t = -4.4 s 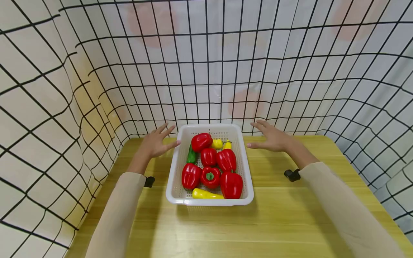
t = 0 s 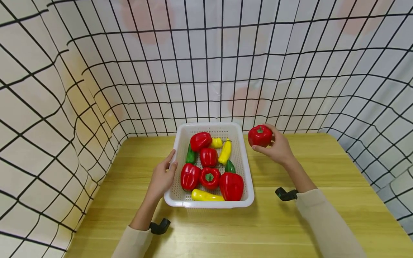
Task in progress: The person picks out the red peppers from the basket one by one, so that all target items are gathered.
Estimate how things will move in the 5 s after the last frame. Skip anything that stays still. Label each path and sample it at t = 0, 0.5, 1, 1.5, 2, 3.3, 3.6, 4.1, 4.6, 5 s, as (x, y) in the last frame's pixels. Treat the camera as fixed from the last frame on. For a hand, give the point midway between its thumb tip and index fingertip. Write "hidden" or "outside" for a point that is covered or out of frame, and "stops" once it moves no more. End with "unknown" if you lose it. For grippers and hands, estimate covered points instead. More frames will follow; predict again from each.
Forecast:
red bell pepper: (260, 136) (265, 142) (264, 143) (264, 144) (263, 145) stops
right hand: (260, 135) (266, 140) (265, 141) (265, 142) (265, 142) (243, 149) (233, 157) (222, 167) (212, 171) (210, 176)

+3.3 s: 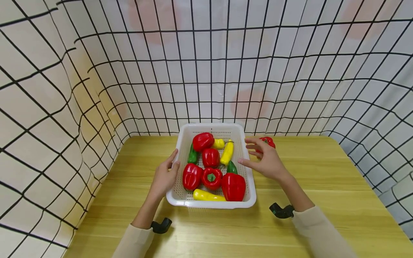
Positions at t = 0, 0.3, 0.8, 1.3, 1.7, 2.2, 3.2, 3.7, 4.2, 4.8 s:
red bell pepper: (212, 178) (212, 178) (212, 178) (212, 178) (213, 178) (212, 178) (213, 164) (221, 156) (240, 151) (268, 142)
right hand: (245, 150) (236, 157) (225, 168) (214, 171) (212, 176) (212, 177) (213, 162) (224, 155) (243, 149) (271, 140)

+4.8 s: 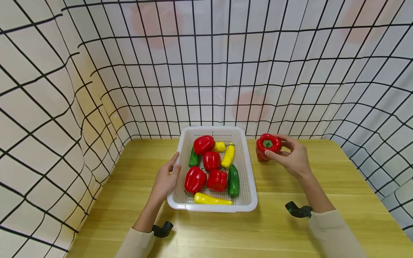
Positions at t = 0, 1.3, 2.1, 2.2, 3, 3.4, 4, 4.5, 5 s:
red bell pepper: (269, 145) (288, 149) stops
right hand: (272, 143) (292, 145) (290, 149) (290, 149) (282, 140) (262, 142) (231, 152) (217, 163) (212, 178)

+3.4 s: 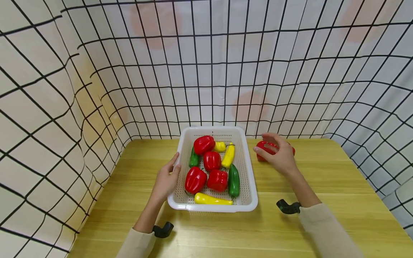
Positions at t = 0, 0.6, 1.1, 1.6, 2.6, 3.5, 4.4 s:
red bell pepper: (217, 181) (217, 181) (217, 181) (216, 179) (214, 174) (227, 163) (261, 153)
right hand: (262, 141) (231, 152) (217, 163) (212, 178) (214, 173) (228, 161) (262, 151)

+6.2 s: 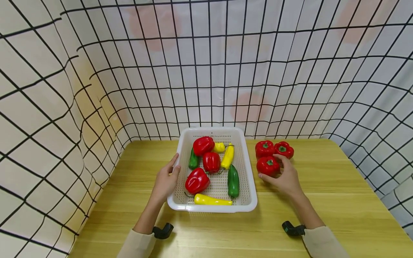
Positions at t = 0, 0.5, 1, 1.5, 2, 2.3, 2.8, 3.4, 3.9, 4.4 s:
right hand: (269, 164) (270, 163) (275, 157) (263, 151) (242, 148) (228, 147) (214, 149) (203, 156) (201, 170) (203, 177)

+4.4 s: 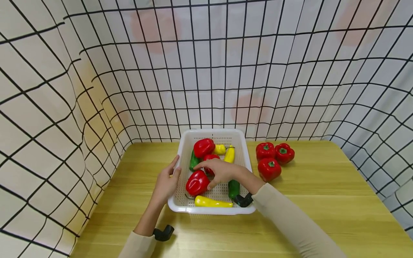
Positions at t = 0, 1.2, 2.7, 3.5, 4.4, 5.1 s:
red bell pepper: (197, 183) (207, 162) (258, 155) (295, 160) (291, 168) (290, 170)
right hand: (203, 179) (206, 162) (258, 152) (297, 156) (294, 164) (297, 162)

